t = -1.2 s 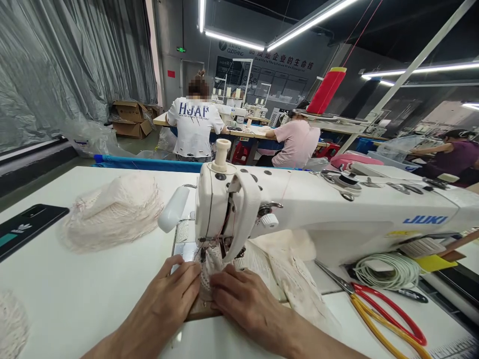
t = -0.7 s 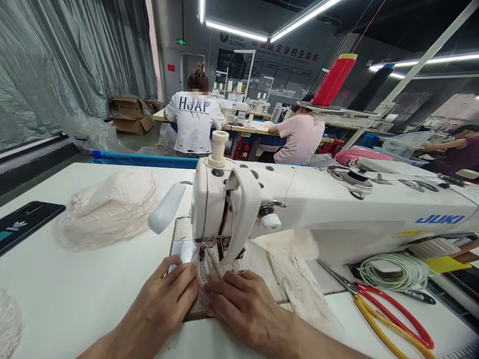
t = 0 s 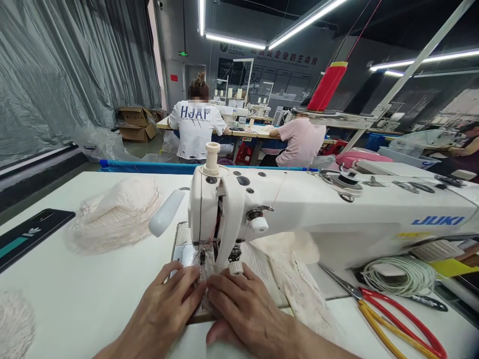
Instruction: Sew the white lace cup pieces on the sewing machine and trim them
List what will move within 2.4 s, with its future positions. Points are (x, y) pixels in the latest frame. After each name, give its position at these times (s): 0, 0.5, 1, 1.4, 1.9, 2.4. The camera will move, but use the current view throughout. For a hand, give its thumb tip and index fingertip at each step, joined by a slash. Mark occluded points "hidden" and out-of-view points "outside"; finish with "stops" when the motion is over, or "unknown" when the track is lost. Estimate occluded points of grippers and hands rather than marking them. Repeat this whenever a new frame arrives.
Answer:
white lace cup: (208, 273) (203, 288) (206, 279) (203, 271) (190, 278) hidden
left hand: (201, 291)/(210, 282) (199, 279)/(211, 268) (199, 284)/(209, 273) (198, 285)/(207, 276) (186, 290)/(189, 295) unknown
right hand: (203, 348)/(211, 297) (199, 324)/(208, 272) outside/(212, 298) (202, 323)/(208, 288) (210, 298)/(202, 290) unknown

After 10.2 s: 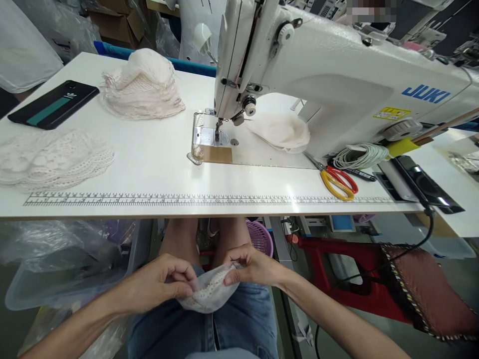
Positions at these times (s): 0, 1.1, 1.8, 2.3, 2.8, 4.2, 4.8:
white lace cup: (210, 289) (204, 285) (206, 289) (208, 286) (204, 288) (197, 292) (196, 288)
left hand: (194, 291)/(197, 297) (199, 291)/(192, 296) (205, 288)/(202, 298) (195, 293)/(195, 297) (194, 299)/(200, 293) (186, 301)/(191, 300) (193, 294)/(188, 301)
right hand: (225, 286)/(224, 279) (216, 294)/(214, 278) (214, 293)/(209, 284) (226, 281)/(224, 277) (221, 285)/(215, 281) (207, 291)/(206, 287) (207, 296)/(207, 287)

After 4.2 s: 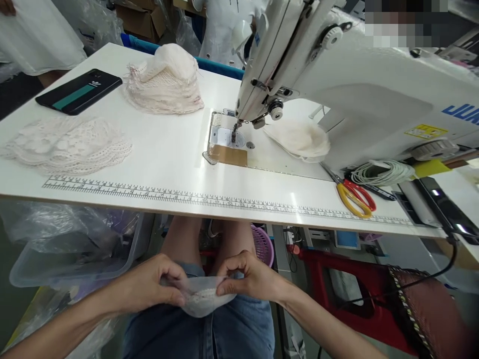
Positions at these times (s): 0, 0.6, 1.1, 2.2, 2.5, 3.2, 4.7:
white lace cup: (204, 295) (203, 291) (210, 293) (224, 298) (238, 299) (290, 286) (283, 291)
red and yellow scissors: (350, 192) (350, 192) (350, 192) (350, 192) (350, 192) (354, 192) (324, 318)
left hand: (192, 303)/(197, 302) (200, 297)/(193, 303) (210, 295)/(202, 302) (234, 302)/(225, 295) (252, 296)/(232, 298) (308, 279)/(276, 271) (298, 287)/(283, 295)
right hand: (215, 296)/(213, 290) (214, 301)/(213, 291) (215, 305)/(213, 289) (228, 297)/(227, 294) (244, 295)/(244, 292) (367, 199)/(365, 194) (329, 338)/(322, 298)

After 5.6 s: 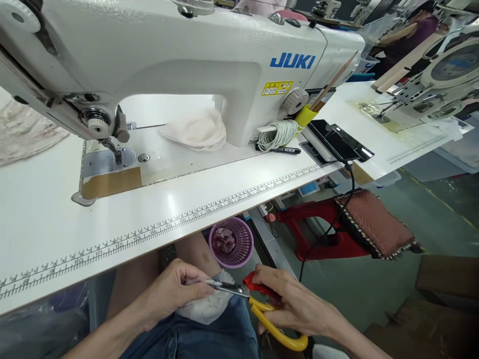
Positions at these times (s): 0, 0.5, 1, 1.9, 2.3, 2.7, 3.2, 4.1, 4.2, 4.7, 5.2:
white lace cup: (206, 301) (202, 304) (208, 303) (210, 313) (206, 309) (183, 327) (143, 356) outside outside outside outside
red and yellow scissors: (258, 301) (253, 301) (259, 300) (260, 308) (279, 267) (249, 184) (207, 194) stops
left hand: (218, 287)/(215, 300) (214, 291)/(213, 302) (224, 289)/(220, 302) (228, 298)/(218, 314) (224, 294)/(224, 293) (196, 316)/(195, 315) (158, 334)/(161, 337) outside outside outside outside
right hand: (253, 331)/(254, 296) (250, 329)/(252, 296) (251, 320)/(257, 295) (251, 329)/(257, 299) (268, 264)/(276, 258) (256, 186)/(257, 180) (148, 356)/(164, 319) outside/(144, 340) (129, 353)/(150, 333) (131, 344)/(152, 328) outside/(137, 342)

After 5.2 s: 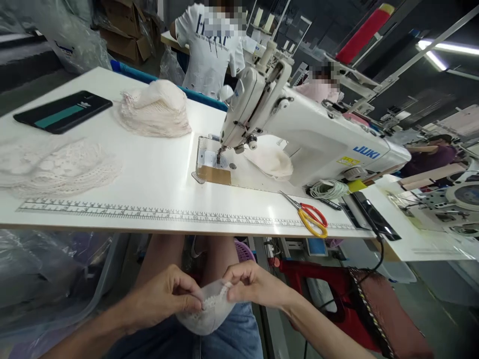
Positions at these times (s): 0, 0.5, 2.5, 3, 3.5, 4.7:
white lace cup: (207, 308) (145, 220) hidden hidden hidden hidden
white lace panel: hidden hidden (51, 169) (46, 155) (38, 134) hidden
white lace panel: hidden hidden (90, 168) (58, 127) (392, 195) (258, 193)
left hand: (209, 309)/(211, 319) (46, 261)/(142, 226) (75, 143)/(78, 156) unknown
right hand: (229, 302)/(225, 299) (173, 158)/(182, 173) (108, 155)/(95, 147) (94, 109)/(81, 113) (403, 171)/(375, 171) (306, 187)/(298, 184)

